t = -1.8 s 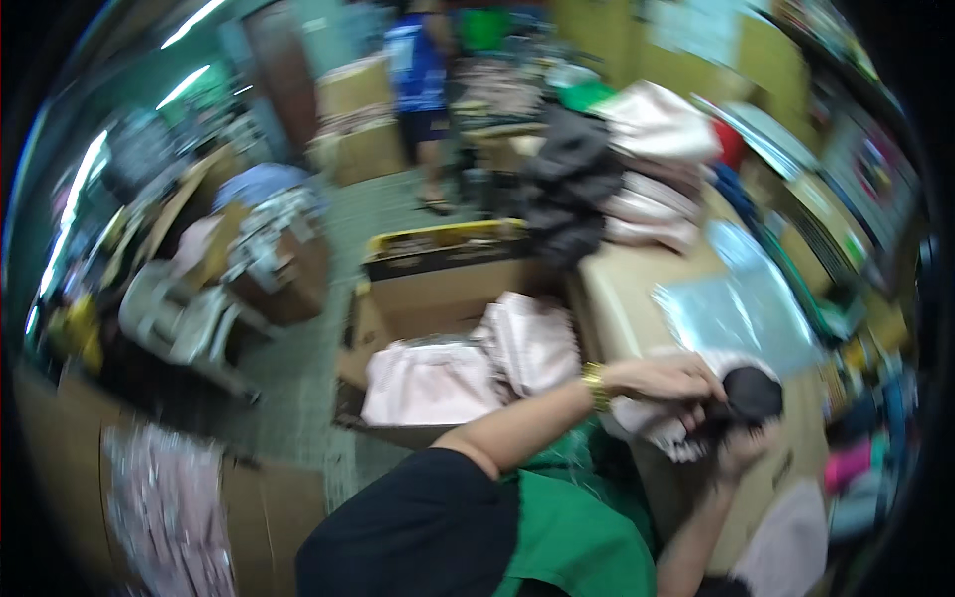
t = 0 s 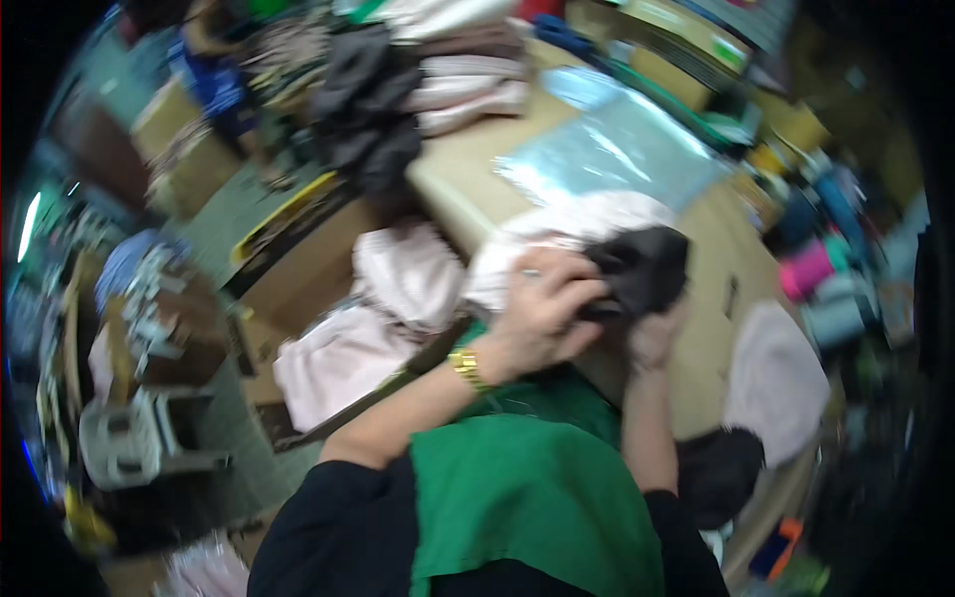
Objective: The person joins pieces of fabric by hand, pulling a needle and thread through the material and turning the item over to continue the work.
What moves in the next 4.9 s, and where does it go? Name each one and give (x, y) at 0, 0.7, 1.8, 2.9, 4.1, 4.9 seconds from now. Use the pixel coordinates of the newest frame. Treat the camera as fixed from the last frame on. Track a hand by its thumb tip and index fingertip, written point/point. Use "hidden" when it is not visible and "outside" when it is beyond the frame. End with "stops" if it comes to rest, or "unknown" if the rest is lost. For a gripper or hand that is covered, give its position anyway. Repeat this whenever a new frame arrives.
pale pink fabric bag with dark lining: (597, 251) (588, 219) (594, 191) (595, 228) (578, 226) (579, 230)
left hand: (595, 331)/(598, 290) (618, 315)/(596, 249) (603, 212)/(596, 214) (599, 236)/(594, 247) (618, 295)/(601, 260) (621, 281)/(605, 233)
right hand: (640, 281)/(649, 250) (663, 261)/(663, 228) (630, 228)/(634, 206) (638, 271)/(641, 235) (646, 264)/(631, 242) (623, 272)/(631, 249)

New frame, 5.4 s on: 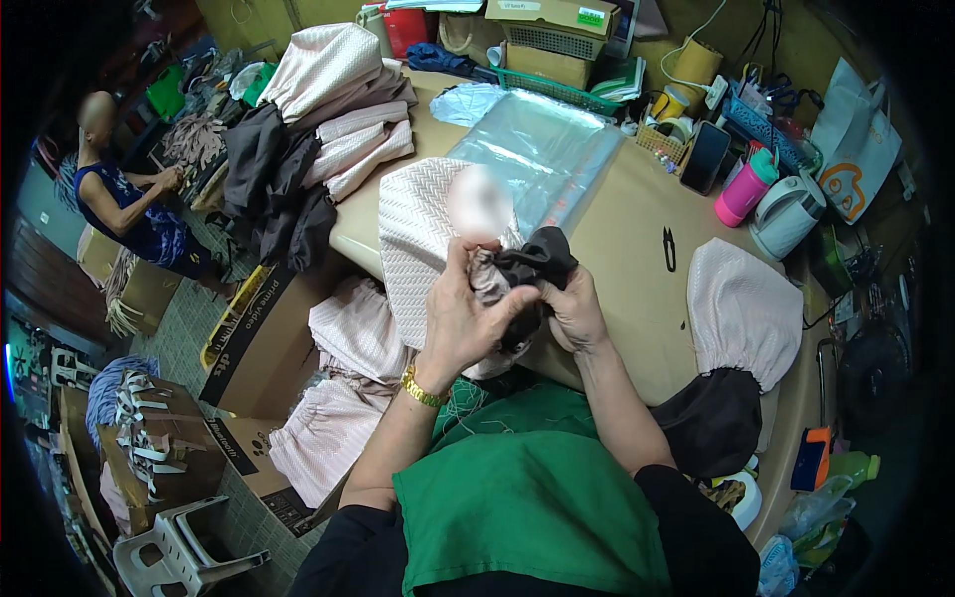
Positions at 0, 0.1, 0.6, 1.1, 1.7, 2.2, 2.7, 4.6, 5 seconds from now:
pale pink fabric bag with dark lining: (470, 246) (469, 248) (472, 248) (471, 247) (492, 240) (433, 255) (491, 312) (453, 329) (449, 330)
left hand: (522, 278)/(493, 246) (503, 266)/(491, 246) (473, 235)/(466, 217) (493, 263)/(502, 243) (572, 301)/(570, 279) (505, 285)/(494, 250) (465, 351)/(481, 326) (436, 312)/(429, 318) (421, 310)/(417, 300)
right hand: (527, 281)/(529, 250) (519, 289)/(521, 259) (534, 267)/(514, 238) (545, 225)/(551, 210) (587, 217)/(586, 219) (566, 196)/(562, 193) (492, 279)/(488, 261) (468, 311)/(455, 299) (466, 312)/(454, 300)

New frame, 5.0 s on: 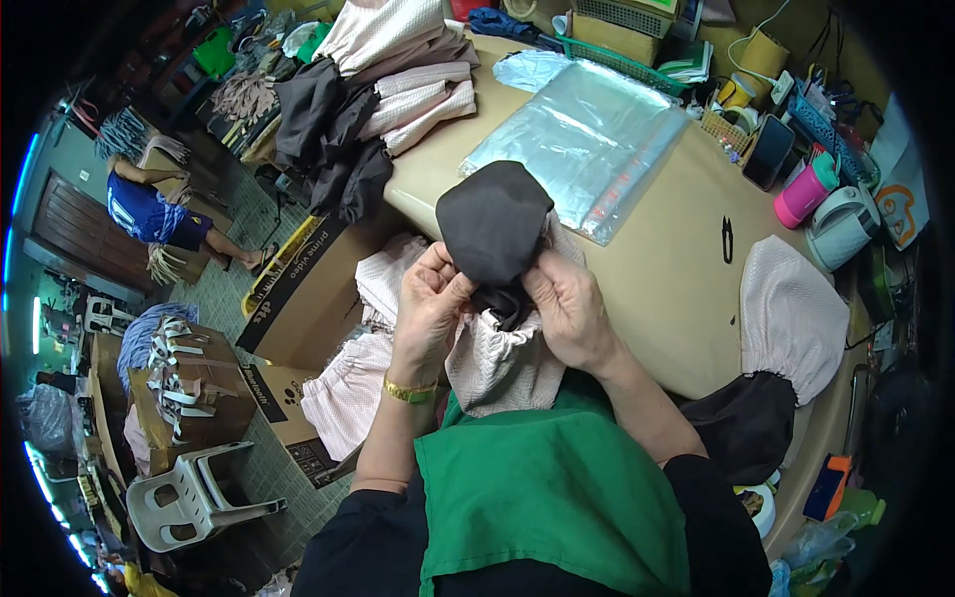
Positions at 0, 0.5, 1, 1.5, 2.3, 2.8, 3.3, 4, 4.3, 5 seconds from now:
pale pink fabric bag with dark lining: (504, 291) (491, 287) (501, 224) (596, 151) (579, 190) (584, 272) (581, 258) (559, 266) (566, 237) (577, 204)
left hand: (477, 268)/(474, 257) (462, 270)/(445, 249) (630, 502)/(676, 507) (602, 249)/(629, 199) (558, 294)/(528, 253) (601, 65)/(591, 70) (648, 333)/(665, 317) (411, 123)/(421, 132) (321, 75)/(328, 58) (501, 275)/(510, 266)
right hand: (524, 274)/(512, 261) (511, 312)/(500, 300) (564, 221)/(568, 181) (623, 224)/(629, 191) (590, 264)/(609, 218) (595, 215)/(577, 180) (595, 216)/(607, 176) (599, 263)/(613, 244) (715, 194)/(735, 204) (614, 289)/(628, 196)

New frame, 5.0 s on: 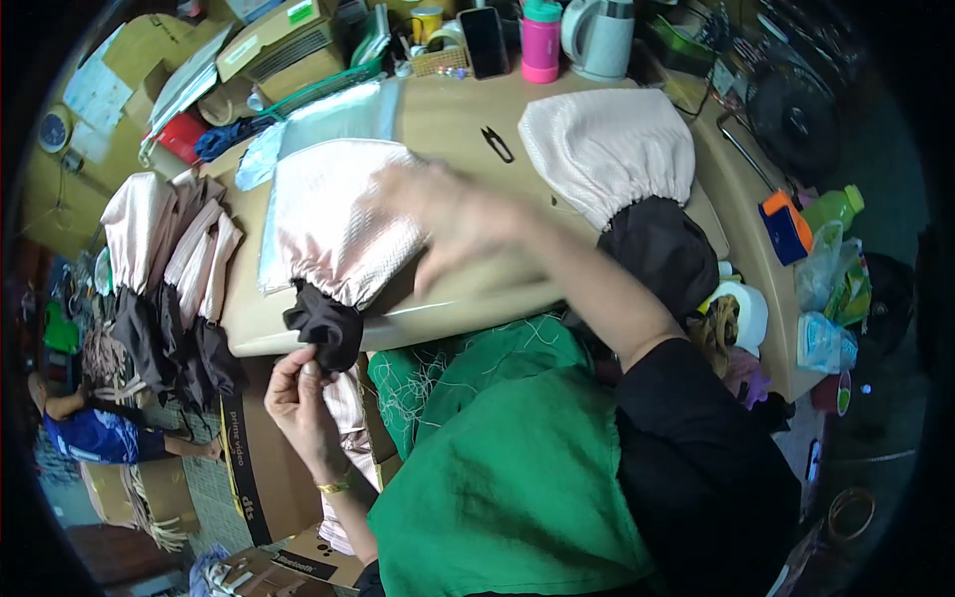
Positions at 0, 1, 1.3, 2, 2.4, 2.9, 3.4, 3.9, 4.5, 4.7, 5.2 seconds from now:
pale pink fabric bag with dark lining: (340, 246) (784, 71) (612, 192) (463, 260) stops
pale pink fabric bag with dark lining: (634, 194) (583, 189) (390, 257) (340, 258) (353, 276) (358, 249) (349, 268) (344, 224) (334, 235) (335, 232) (333, 252)
black thread snips: (497, 145) (497, 145) (497, 145) (497, 145) (452, 162) (469, 145) (396, 258) (394, 220) (391, 246) (384, 259) (375, 258)
left hand: (312, 362)/(313, 350) (513, 161)/(520, 152) (308, 274)/(320, 259) (398, 320)/(352, 281) (365, 342)/(327, 333) (320, 234)/(286, 214) (328, 318)/(288, 312) (327, 227)/(306, 214) (393, 289)/(375, 291) (392, 289)/(379, 288) (375, 322)/(356, 322)
right hand: (411, 285)/(353, 212) (835, 137)/(831, 110) (714, 239)/(682, 215) (441, 175)/(447, 143) (466, 164)/(470, 149) (474, 137)/(462, 148) (397, 259)/(412, 253) (394, 230)/(389, 225) (397, 238)/(382, 233) (386, 244)/(388, 237) (379, 262)/(386, 254)

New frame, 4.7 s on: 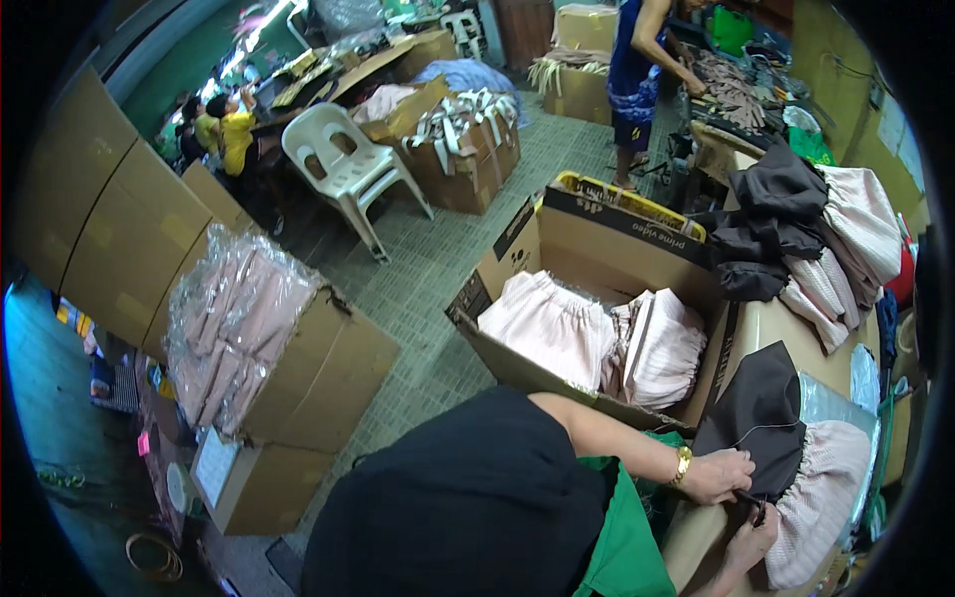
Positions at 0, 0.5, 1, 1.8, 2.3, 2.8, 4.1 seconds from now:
pale pink fabric bag with dark lining: (791, 460) (781, 455) (776, 459) (775, 465) (776, 460) (769, 474) (772, 469)
black thread snips: (754, 507) (757, 497) (768, 484) (774, 491) (788, 512) (750, 530) (768, 525)
left hand: (728, 500)/(736, 490) (722, 487)/(734, 474) (720, 509)/(738, 494) (728, 512)/(740, 513) (742, 496)/(736, 494) (731, 506)/(733, 504) (733, 495)/(727, 502)
right hand: (758, 506)/(760, 507) (748, 488)/(749, 495) (751, 492)/(756, 490) (757, 491)/(760, 495) (779, 508)/(795, 496) (737, 530)/(754, 524) (753, 517)/(771, 525)

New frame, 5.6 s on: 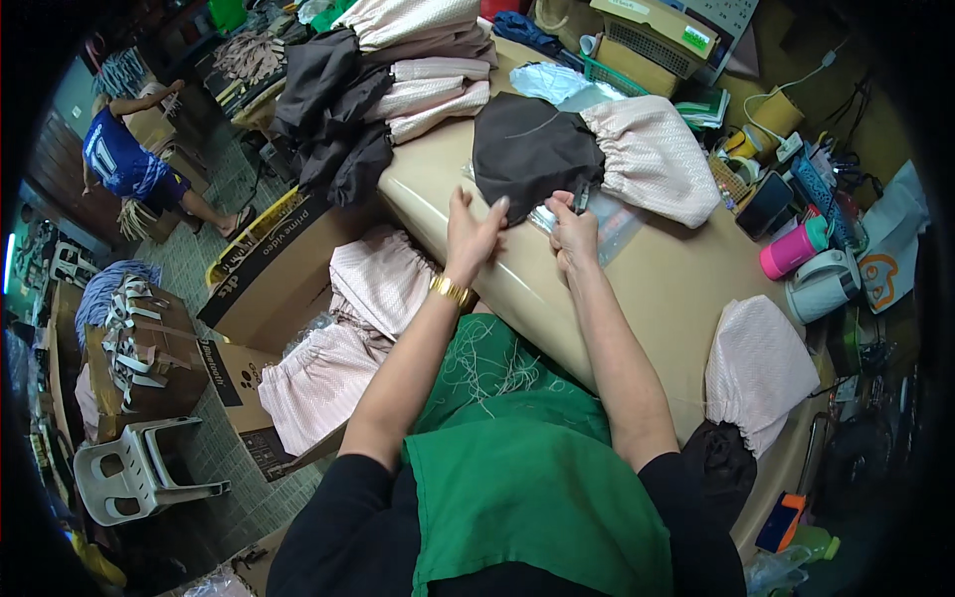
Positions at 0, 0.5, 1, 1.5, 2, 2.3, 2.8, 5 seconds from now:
pale pink fabric bag with dark lining: (589, 154) (587, 177) (589, 185) (588, 187) (585, 189) (583, 189) (583, 192) (619, 297)
black thread snips: (579, 201) (588, 260) (591, 268) (593, 270) (592, 282) (594, 307) (573, 326) (586, 262)
left hand: (506, 204)/(474, 196) (540, 295)/(541, 295) (552, 309)/(552, 316) (546, 310)/(551, 315) (553, 324)/(553, 332) (550, 322)/(552, 330) (547, 324)/(551, 332) (534, 322)/(525, 331)
right hand: (552, 197)/(554, 196) (556, 249)/(561, 260) (562, 256)/(558, 262) (566, 256)/(574, 282) (564, 271)/(571, 296) (579, 307)/(596, 287) (575, 332)/(569, 319) (581, 259)/(597, 242)

